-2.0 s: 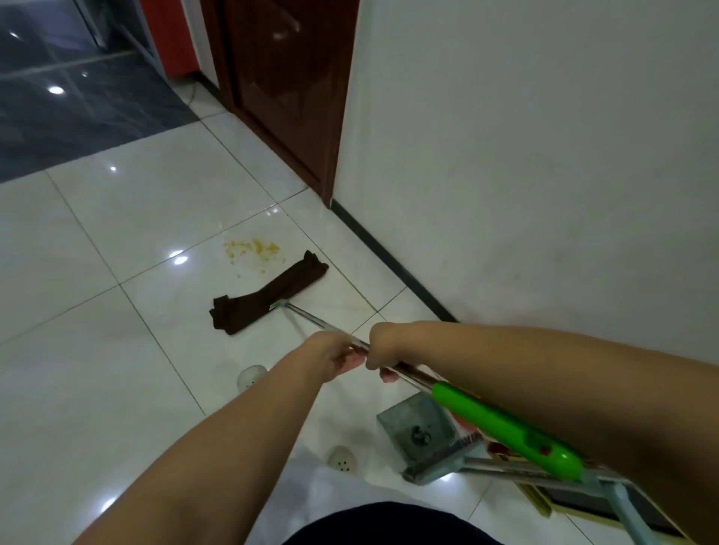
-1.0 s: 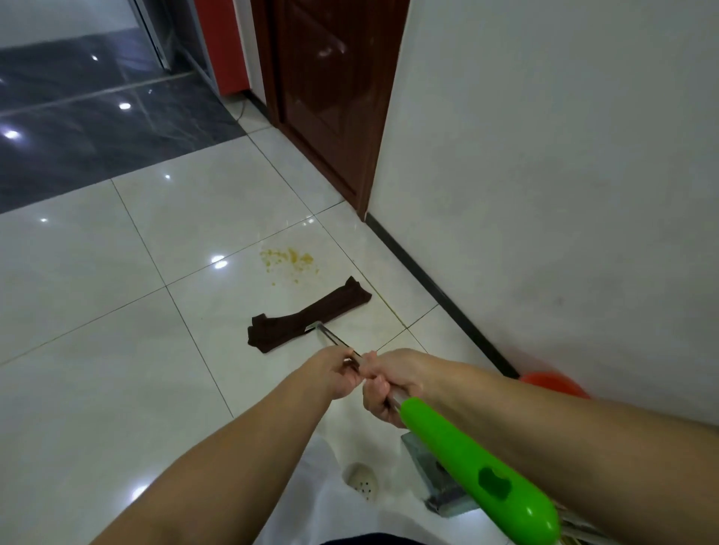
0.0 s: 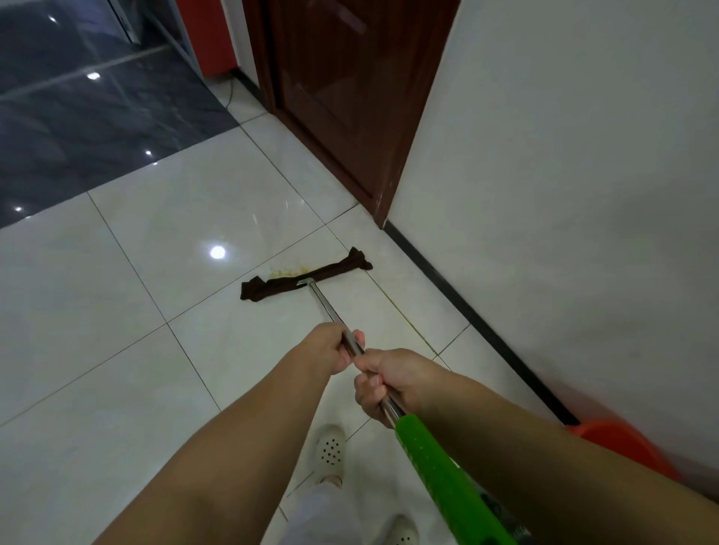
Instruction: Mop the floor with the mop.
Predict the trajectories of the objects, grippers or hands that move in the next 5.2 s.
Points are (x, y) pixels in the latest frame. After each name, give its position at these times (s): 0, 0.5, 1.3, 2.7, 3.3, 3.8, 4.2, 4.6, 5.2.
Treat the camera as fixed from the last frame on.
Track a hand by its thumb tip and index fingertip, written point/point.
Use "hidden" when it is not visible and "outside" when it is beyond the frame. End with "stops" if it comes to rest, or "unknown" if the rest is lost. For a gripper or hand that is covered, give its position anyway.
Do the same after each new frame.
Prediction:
mop with green grip and brown cloth head: (349, 339) (339, 312) (451, 520) (277, 269) (231, 226) (229, 227) (272, 241) (369, 264) (479, 274)
left hand: (348, 338)/(355, 333) (334, 315)/(343, 310) (425, 483)/(442, 492) (280, 268)/(289, 271) (234, 225)/(241, 229) (234, 227)/(243, 230) (272, 239)/(281, 247) (361, 264)/(368, 265) (459, 274)/(470, 276)
right hand: (349, 368)/(355, 365) (342, 335)/(338, 329) outside (285, 288)/(273, 281) (224, 235)/(221, 230) (223, 236)/(216, 230) (274, 248)/(270, 243) (386, 274)/(379, 258) (517, 287)/(498, 269)

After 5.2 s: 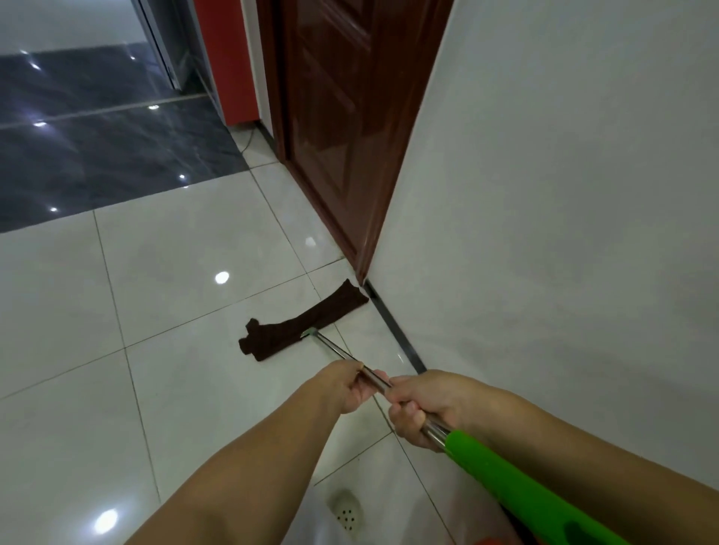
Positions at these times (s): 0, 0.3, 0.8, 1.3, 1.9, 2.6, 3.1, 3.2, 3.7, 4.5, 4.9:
mop with green grip and brown cloth head: (368, 374) (328, 342) (230, 236) (167, 197) (178, 156) (244, 108) (180, 103) (157, 100) (25, 112) outside outside
left hand: (363, 366)/(371, 371) (323, 338)/(332, 341) (237, 245)/(250, 247) (170, 209)/(177, 205) (176, 171)/(181, 169) (243, 123)/(246, 123) (181, 118)/(183, 114) (158, 119)/(158, 116) (38, 133)/(38, 126) outside outside
right hand: (388, 401)/(374, 377) (341, 360)/(331, 342) (238, 238)/(225, 228) (169, 192)/(159, 193) (186, 149)/(179, 138) (253, 95)/(252, 84) (189, 85)/(175, 93) (165, 83)/(151, 87) (31, 90)/(9, 97) outside outside

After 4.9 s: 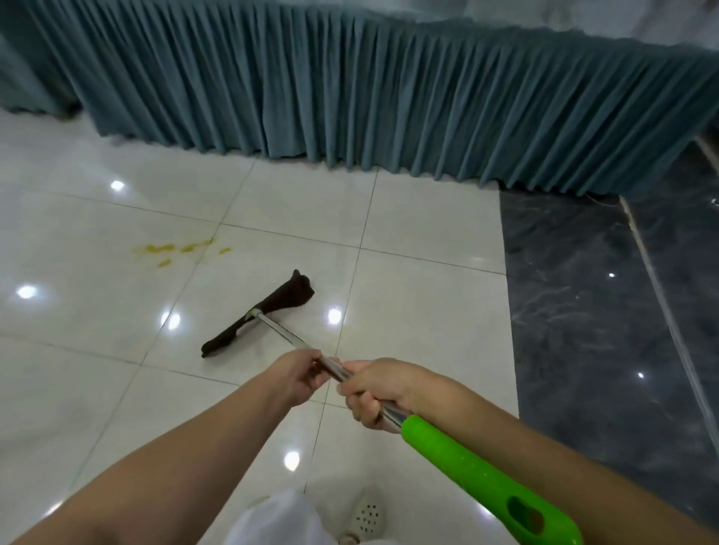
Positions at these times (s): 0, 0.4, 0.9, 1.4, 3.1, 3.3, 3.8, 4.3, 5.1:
mop with green grip and brown cloth head: (329, 365) (379, 371) (409, 381) (318, 313) (170, 156) (174, 148) (219, 132) (228, 124) (94, 126)
left hand: (320, 357)/(327, 360) (371, 363)/(380, 366) (401, 373)/(411, 378) (317, 315)/(323, 317) (181, 172)/(178, 161) (180, 163)/(184, 159) (224, 148)/(226, 141) (233, 138)/(236, 132) (108, 144)/(105, 136)
right hand: (342, 393)/(328, 369) (400, 399)/(384, 380) (429, 405)/(406, 380) (328, 325)/(309, 310) (173, 160)/(169, 147) (176, 145)/(174, 136) (223, 127)/(219, 116) (233, 118)/(223, 109) (96, 118)/(77, 110)

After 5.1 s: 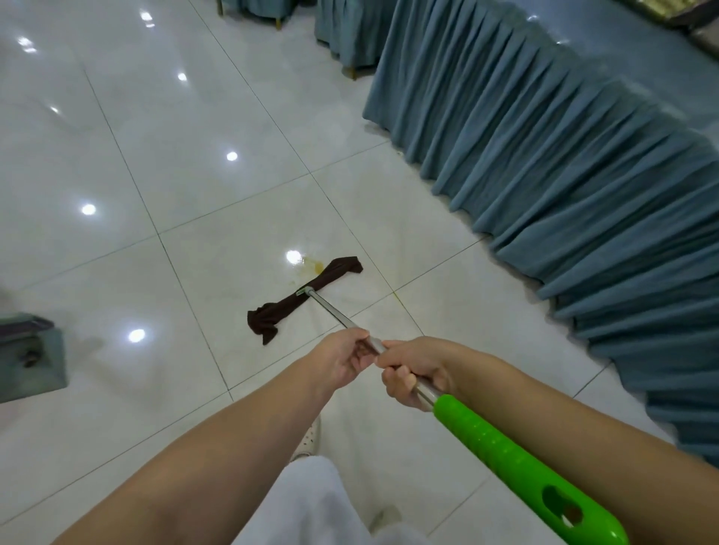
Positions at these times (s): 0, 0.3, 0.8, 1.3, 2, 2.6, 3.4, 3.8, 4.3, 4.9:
mop with green grip and brown cloth head: (371, 343) (327, 293) (299, 264) (309, 361) outside outside (43, 332) (49, 292) (81, 346) (162, 504)
left hand: (366, 339)/(372, 341) (325, 289)/(328, 290) (298, 263)/(302, 266) (308, 353)/(317, 360) outside outside (81, 326)/(74, 337) (80, 288)/(73, 294) (116, 335)/(104, 345) (203, 473)/(179, 495)
right hand: (383, 372)/(370, 359) (333, 311)/(329, 286) (301, 278)/(298, 260) (308, 388)/(305, 367) outside outside (2, 361)/outside (12, 307)/outside (43, 367)/(32, 363) outside

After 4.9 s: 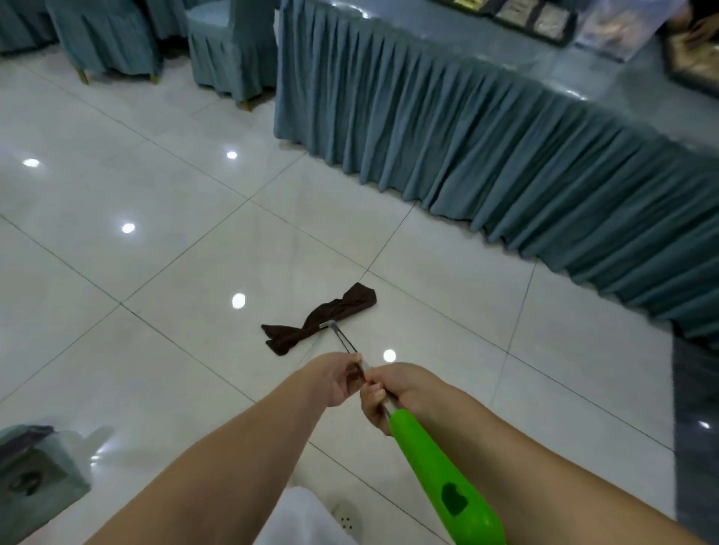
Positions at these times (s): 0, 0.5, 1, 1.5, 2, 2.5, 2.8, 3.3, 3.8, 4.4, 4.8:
mop with green grip and brown cloth head: (361, 364) (387, 369) (386, 294) (373, 228) (341, 193) (304, 189) (289, 192) (287, 224) (260, 295) (207, 446) outside
left hand: (359, 361)/(358, 369) (392, 361)/(399, 367) (386, 275)/(393, 276) (370, 204)/(374, 203) (339, 167)/(346, 169) (298, 163)/(304, 157) (283, 169)/(288, 165) (278, 200)/(285, 191) (249, 278)/(255, 268) (188, 465)/(193, 450) outside
right hand: (361, 381)/(369, 381) (404, 391)/(412, 386) (402, 282)/(406, 272) (390, 193)/(395, 183) (365, 151)/(367, 140) (330, 142)/(326, 131) (316, 145)/(314, 133) (314, 168)/(316, 159) (286, 234)/(287, 223) (225, 400)/(225, 393) outside

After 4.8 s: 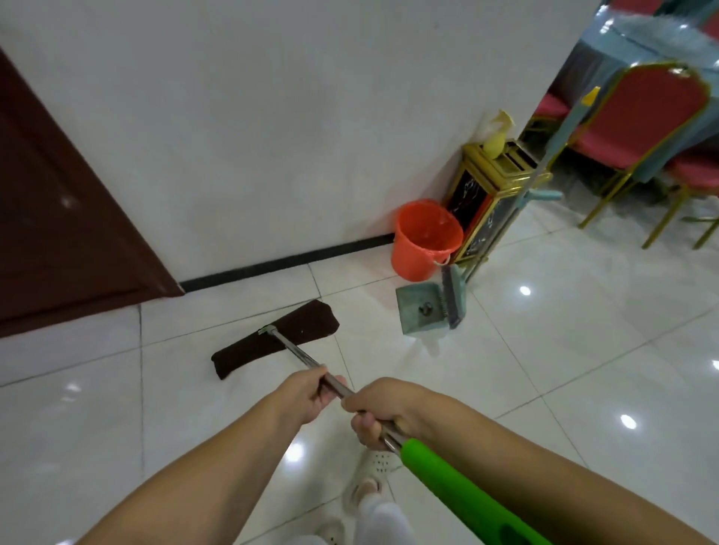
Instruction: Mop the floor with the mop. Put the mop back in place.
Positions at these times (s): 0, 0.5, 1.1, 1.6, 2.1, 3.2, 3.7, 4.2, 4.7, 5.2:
mop with green grip and brown cloth head: (334, 384) (292, 297) (271, 253) (233, 183) (189, 133) (177, 158) stops
left hand: (324, 368)/(330, 376) (288, 273)/(293, 280) (262, 226)/(268, 231) (208, 176)/(213, 166) (172, 130)/(173, 135) (217, 146)/(203, 149) (372, 160)/(365, 163) (451, 168)/(447, 166) (519, 147)/(516, 147) (567, 142)/(561, 140)
right hand: (348, 411)/(356, 412) (296, 282)/(297, 277) (254, 195)/(254, 202) (183, 118)/(184, 116) (129, 58)/(140, 67) (241, 98)/(234, 98) (397, 146)/(392, 143) (491, 169)/(485, 168) (554, 166)/(547, 165) (565, 180)/(559, 177)

